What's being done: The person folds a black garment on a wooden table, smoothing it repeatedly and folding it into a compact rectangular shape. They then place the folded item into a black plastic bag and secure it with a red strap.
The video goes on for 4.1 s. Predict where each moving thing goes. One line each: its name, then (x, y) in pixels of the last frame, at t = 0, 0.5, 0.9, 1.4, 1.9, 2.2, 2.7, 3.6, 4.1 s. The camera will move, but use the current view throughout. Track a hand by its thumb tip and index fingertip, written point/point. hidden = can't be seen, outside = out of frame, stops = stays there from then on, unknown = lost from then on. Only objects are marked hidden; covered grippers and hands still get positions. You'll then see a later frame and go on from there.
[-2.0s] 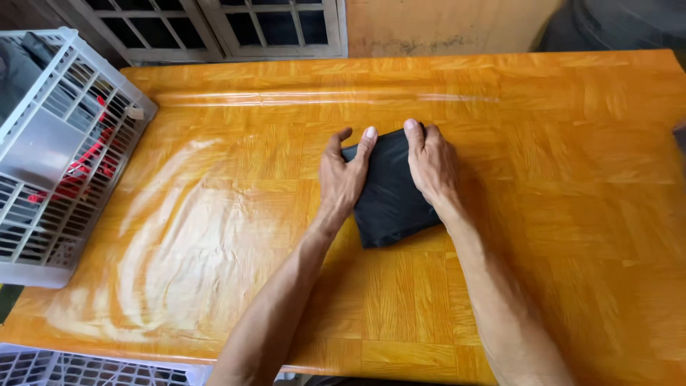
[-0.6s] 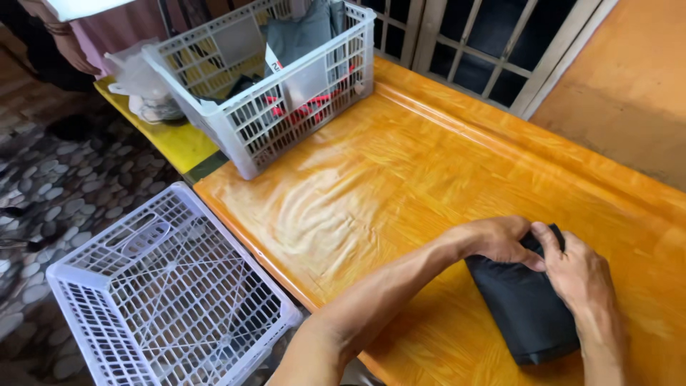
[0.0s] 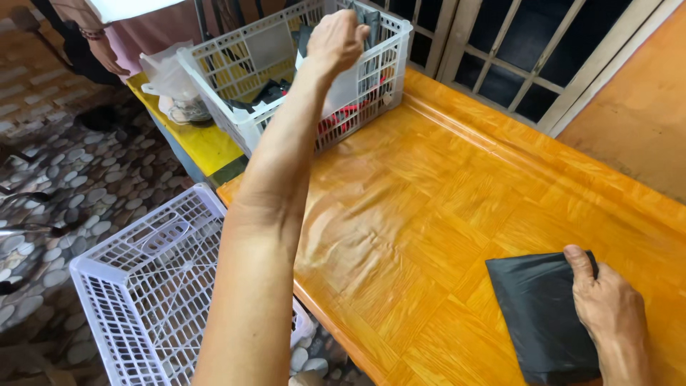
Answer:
folded black garment: (544, 316) (545, 316) (541, 312) (537, 308) outside outside outside outside outside
black pouch with red trim: hidden hidden hidden outside (567, 241) (552, 301) (550, 289) (560, 305) (569, 294)
left hand: (372, 33)/(360, 45) (379, 3)/(362, 25) (335, 57)/(364, 32) (423, 29)/(438, 6) (523, 262)/(525, 238) (546, 323)/(515, 302) (652, 359)/(632, 329) (659, 302)/(671, 303) (670, 309)/outside
right hand: (572, 247)/(585, 279) (574, 246)/(582, 280) (572, 245)/(578, 279) (570, 244)/(577, 275) outside outside outside outside (682, 344)/outside

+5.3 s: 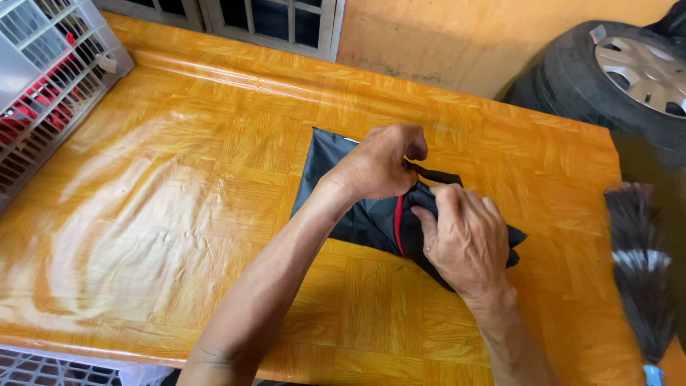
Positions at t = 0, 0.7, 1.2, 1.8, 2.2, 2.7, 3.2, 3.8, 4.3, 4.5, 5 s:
folded black garment: (434, 234) (436, 243) (433, 254) (450, 243) (439, 206) (436, 228) (419, 245) hidden hidden hidden hidden
black pouch with red trim: (352, 195) (352, 186) (360, 186) (411, 140) (475, 99) (470, 123) (440, 149) (438, 212) (436, 212) (432, 219) (434, 224)
left hand: (414, 172)/(424, 158) (414, 178)/(440, 150) (411, 190)/(461, 177) (475, 177)/(466, 135) (461, 178)/(426, 124) (444, 197)/(429, 163) (408, 228)/(404, 198) (392, 268)/(399, 232) (421, 246)/(411, 193) (417, 247)/(404, 202) (408, 262)/(410, 208)
right hand: (414, 206)/(435, 188) (421, 203)/(432, 192) (444, 210)/(440, 210) (478, 187)/(488, 169) (495, 174)/(503, 171) (466, 209)/(504, 151) (442, 235)/(458, 205) (425, 276)/(442, 246) (415, 262)/(446, 234) (413, 260)/(442, 235) (424, 270)/(457, 220)

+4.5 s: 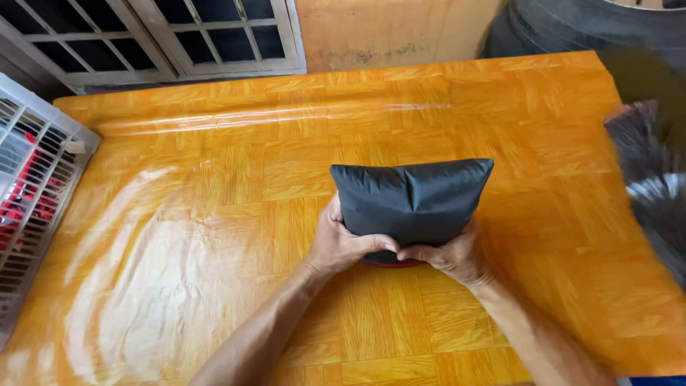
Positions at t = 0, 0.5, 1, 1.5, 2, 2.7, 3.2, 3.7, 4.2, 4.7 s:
black pouch with red trim: (407, 209) (407, 215) (403, 217) (402, 191) (386, 176) (387, 179) (391, 194) (394, 191) (399, 191) (389, 198)
left hand: (394, 244)/(370, 201) (389, 262)/(378, 206) (391, 247)/(382, 219) (384, 206)/(346, 159) (388, 217)/(364, 203) (346, 224)/(351, 220) (365, 249)/(350, 235) (411, 200)/(386, 145) (408, 212)/(378, 151) (356, 156)/(351, 150)
right hand: (404, 253)/(426, 220) (412, 263)/(432, 203) (401, 251)/(431, 188) (407, 207)/(463, 160) (403, 221)/(427, 196) (421, 222)/(412, 209) (367, 180)/(368, 149) (380, 187)/(381, 146) (389, 176)/(416, 127) (414, 152)/(400, 137)

